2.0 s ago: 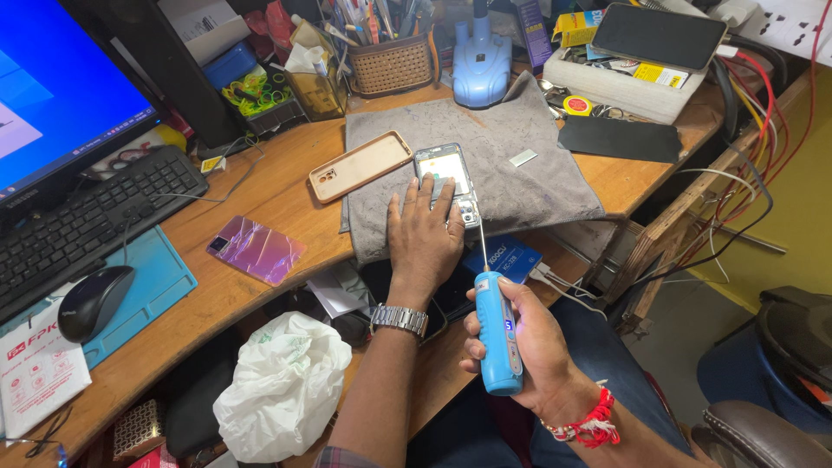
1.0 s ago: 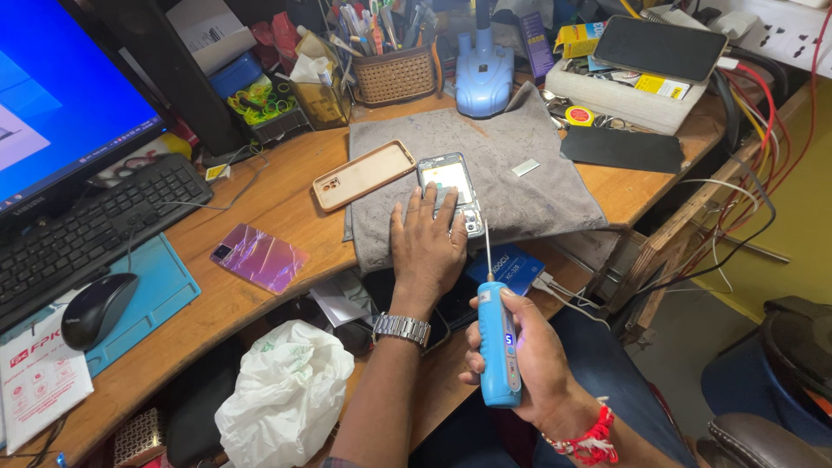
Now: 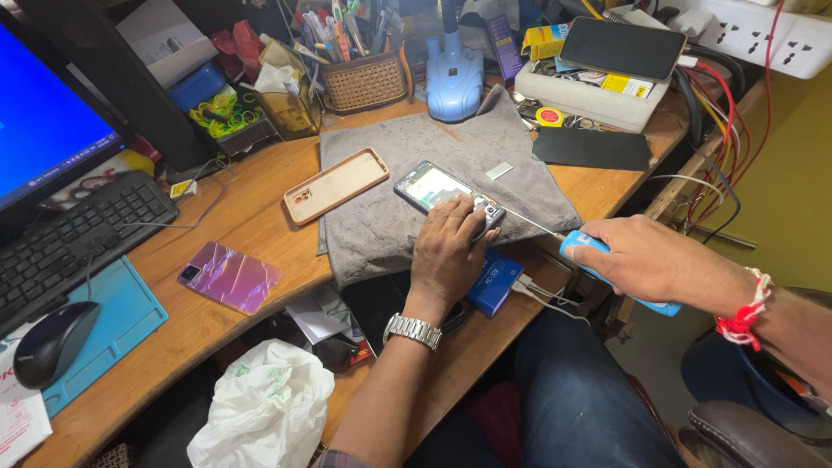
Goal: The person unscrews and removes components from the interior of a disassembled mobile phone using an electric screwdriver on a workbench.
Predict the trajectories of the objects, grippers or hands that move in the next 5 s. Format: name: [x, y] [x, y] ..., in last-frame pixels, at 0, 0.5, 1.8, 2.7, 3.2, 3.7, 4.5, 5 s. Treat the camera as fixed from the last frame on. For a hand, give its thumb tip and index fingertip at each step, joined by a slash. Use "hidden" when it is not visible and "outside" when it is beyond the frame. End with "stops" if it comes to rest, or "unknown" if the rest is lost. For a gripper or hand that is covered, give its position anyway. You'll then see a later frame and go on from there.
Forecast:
blue electric screwdriver: [608, 264] [592, 265] [585, 262] [581, 260] [578, 261] [576, 261] [562, 250] [555, 249]
right hand: [563, 248]/[594, 262] [555, 245]/[585, 255] [549, 244]/[582, 251] [547, 244]/[576, 250] [545, 245]/[573, 249] [543, 244]/[573, 250] [531, 236]/[560, 238] [525, 237]/[553, 238]

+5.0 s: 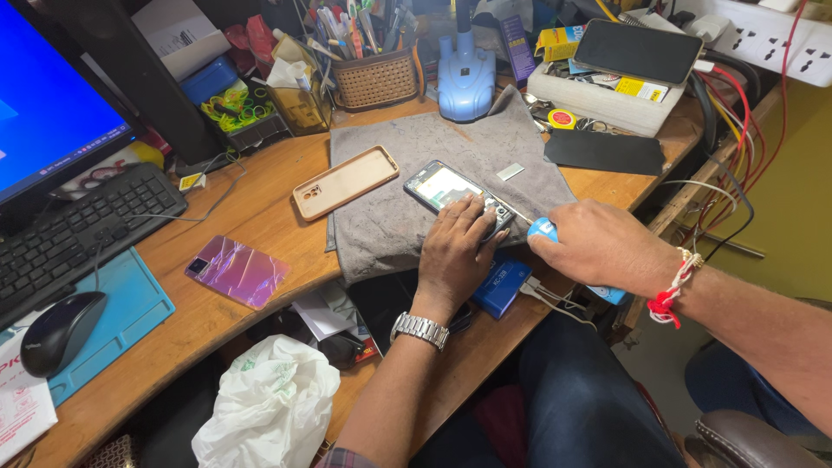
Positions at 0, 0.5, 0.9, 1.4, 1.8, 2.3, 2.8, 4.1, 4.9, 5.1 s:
blue electric screwdriver: [568, 252] [568, 251] [558, 245] [542, 232] [537, 228] [539, 228] [537, 227] [517, 213] [507, 206] [504, 203]
right hand: [538, 240]/[566, 241] [538, 239]/[564, 240] [531, 234]/[559, 236] [518, 225]/[547, 226] [513, 221]/[539, 222] [513, 218]/[537, 220] [513, 220]/[539, 219] [499, 209]/[524, 208] [484, 200]/[512, 198] [481, 199]/[510, 198]

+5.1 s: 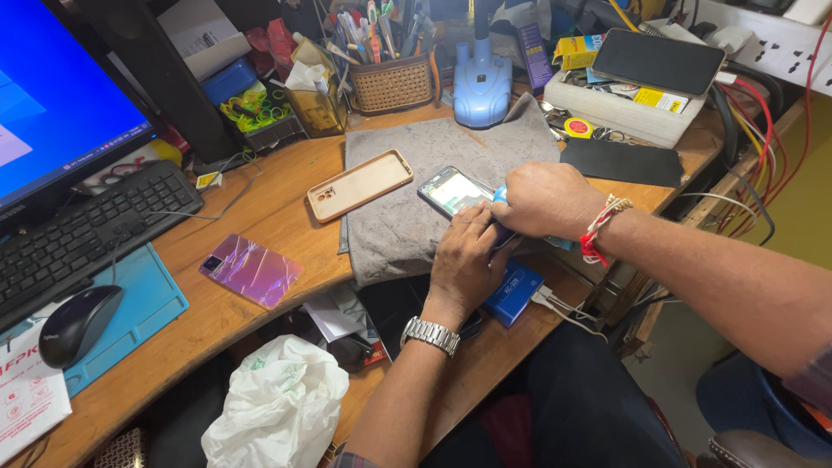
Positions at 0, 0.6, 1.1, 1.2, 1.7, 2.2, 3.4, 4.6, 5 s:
blue electric screwdriver: [521, 211] [516, 207] [515, 205] [515, 204] [538, 232] [535, 232] [590, 265] [596, 298] [574, 280]
disassembled phone with exposed interior: [469, 205] [470, 205] [470, 206] [470, 206] [455, 217] [455, 214] [452, 213] [429, 226] [428, 227]
left hand: [513, 241]/[503, 219] [516, 239]/[505, 220] [516, 241]/[507, 222] [515, 242]/[507, 219] [467, 272]/[456, 247] [492, 232]/[438, 197] [474, 234]/[435, 196] [412, 232]/[443, 202] [406, 236]/[444, 203]
right hand: [498, 205]/[527, 205] [495, 203]/[520, 202] [494, 203]/[522, 201] [496, 203]/[523, 199] [507, 206]/[529, 209] [506, 209]/[527, 212] [557, 242]/[580, 233] [565, 296]/[562, 285] [541, 293]/[546, 278]

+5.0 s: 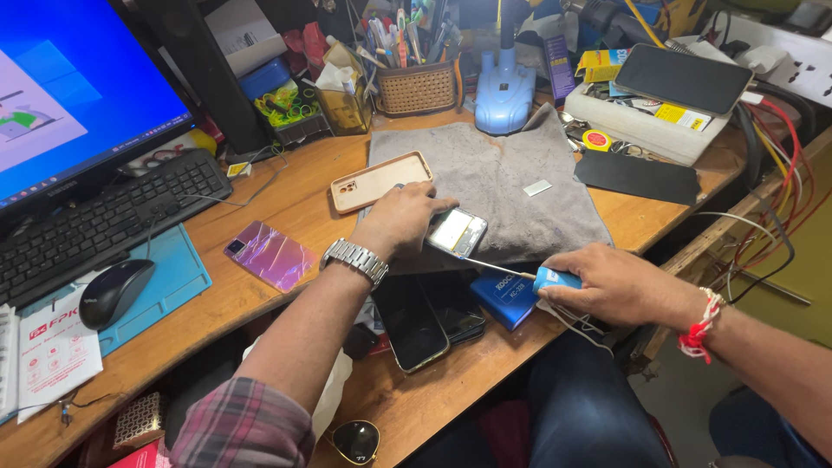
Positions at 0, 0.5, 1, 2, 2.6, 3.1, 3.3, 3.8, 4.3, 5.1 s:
blue electric screwdriver: [575, 283] [573, 274] [571, 273] [567, 281] [565, 287] [565, 302] [560, 306] [563, 304] stops
right hand: [541, 293]/[548, 281] [542, 288]/[544, 264] [544, 285]/[543, 262] [535, 293]/[539, 269] [531, 294]/[541, 280] [526, 303]/[541, 293] [526, 302]/[539, 297] [524, 292]/[541, 297] [527, 292]/[533, 299] [525, 288]/[542, 295]

